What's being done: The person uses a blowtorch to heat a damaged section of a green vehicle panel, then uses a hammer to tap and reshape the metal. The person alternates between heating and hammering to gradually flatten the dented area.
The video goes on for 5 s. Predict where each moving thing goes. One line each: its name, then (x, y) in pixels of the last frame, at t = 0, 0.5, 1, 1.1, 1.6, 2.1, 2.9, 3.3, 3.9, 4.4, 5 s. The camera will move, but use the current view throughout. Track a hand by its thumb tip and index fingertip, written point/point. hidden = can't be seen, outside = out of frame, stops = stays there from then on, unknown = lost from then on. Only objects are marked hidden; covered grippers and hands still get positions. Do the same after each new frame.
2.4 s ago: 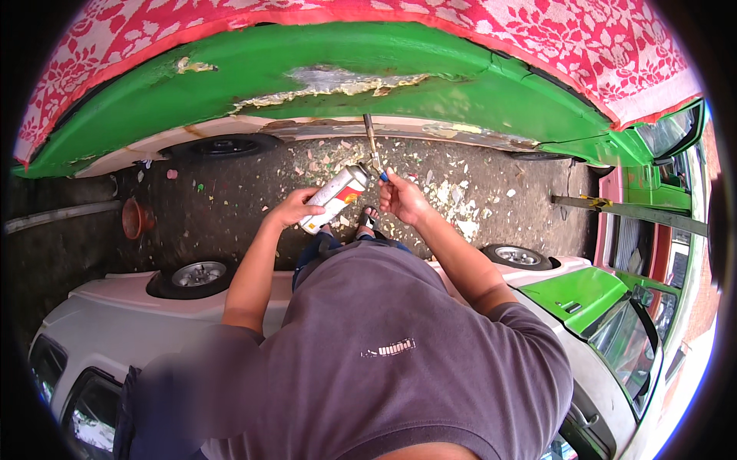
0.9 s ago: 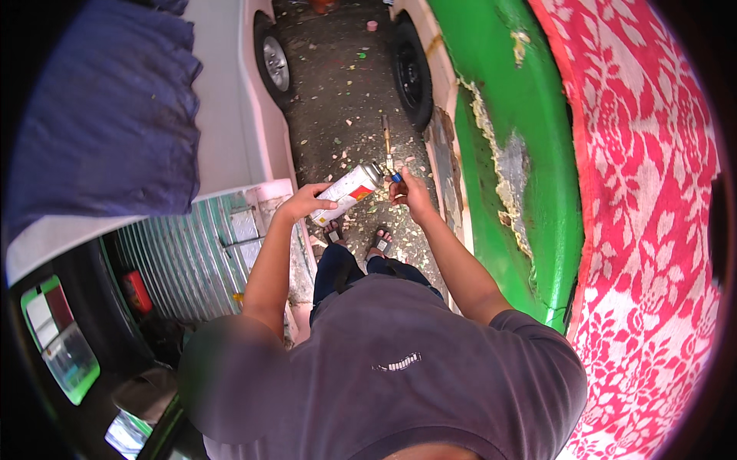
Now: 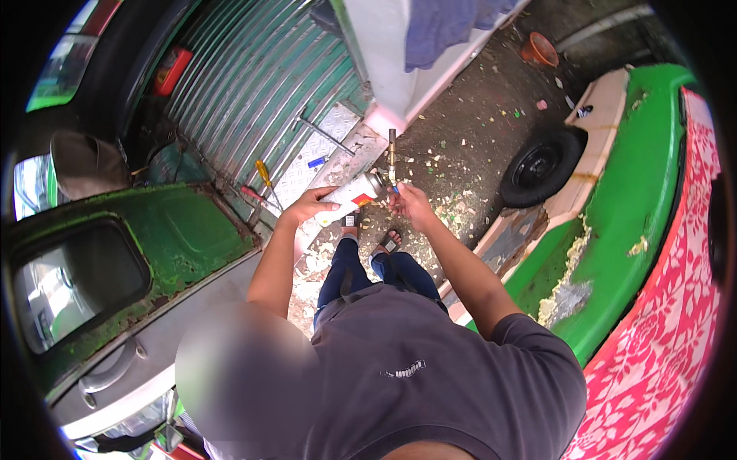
blowtorch with white gas canister: (358, 192) (321, 169) (296, 155) (293, 158) (290, 171) (282, 177) (283, 178) (285, 178) (283, 179) stops
left hand: (339, 209)/(341, 190) (309, 193)/(303, 174) (300, 179)/(287, 158) (300, 179)/(285, 159) (301, 184)/(287, 171) (273, 204)/(267, 199) (266, 210)/(264, 207) stops
right hand: (400, 183)/(389, 191) (355, 149)/(349, 159) (309, 139)/(309, 148) (304, 141)/(304, 151) (297, 158)/(294, 162) (290, 167)/(289, 171) (290, 171)/(291, 171) (293, 173)/(293, 172) (292, 177)/(292, 174) (290, 185)/(291, 183) (287, 186)/(292, 182)

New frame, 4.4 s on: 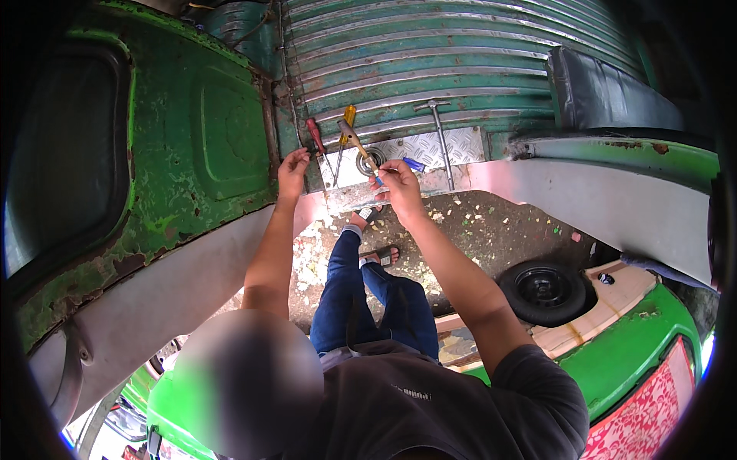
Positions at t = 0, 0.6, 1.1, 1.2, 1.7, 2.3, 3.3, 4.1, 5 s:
metal hammer: (441, 135) (441, 135) (441, 135) (441, 135) (441, 135) (440, 131) (490, 197) (563, 379) outside
yellow-handled screwdriver: (346, 131) (346, 131) (346, 131) (346, 131) (346, 131) (348, 127) (306, 208) (561, 307) outside
left hand: (306, 157)/(305, 149) (306, 157)/(306, 150) (310, 160)/(309, 152) (311, 161)/(310, 154) (325, 159)/(323, 155) (337, 161)/(332, 158) (293, 222)/(297, 219) (546, 291)/(549, 280) outside
right hand: (379, 172)/(380, 168) (376, 171)/(381, 168) (401, 161)/(399, 164) (405, 161)/(404, 164) (448, 165)/(453, 162) (443, 165)/(452, 158) (479, 220)/(473, 222) (529, 362)/(522, 357) outside

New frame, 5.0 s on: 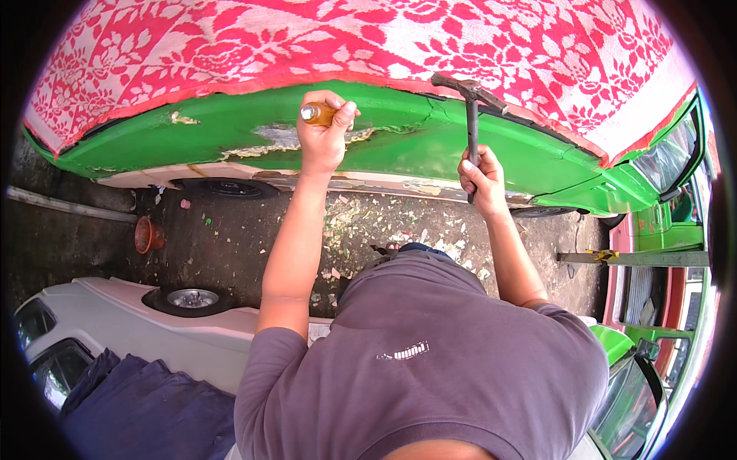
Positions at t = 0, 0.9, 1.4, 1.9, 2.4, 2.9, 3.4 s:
metal hammer: (472, 129) (476, 188) (469, 162) (421, 138) (448, 113) (444, 109) (457, 106)
yellow-handled screwdriver: (321, 115) (358, 106) (368, 112) (384, 114) (397, 103) (407, 105) (398, 98)
left hand: (348, 106)/(334, 103) (379, 118)/(380, 113) (383, 124)/(385, 119) (393, 123)/(394, 120) (401, 118)/(402, 112) (409, 118)/(409, 111) (402, 117)/(401, 109)
right hand: (463, 163)/(465, 157) (462, 225)/(466, 215) (461, 219)/(480, 185) (458, 202)/(460, 158) (475, 175)/(477, 137) (473, 171)/(474, 133) (484, 169)/(487, 131)

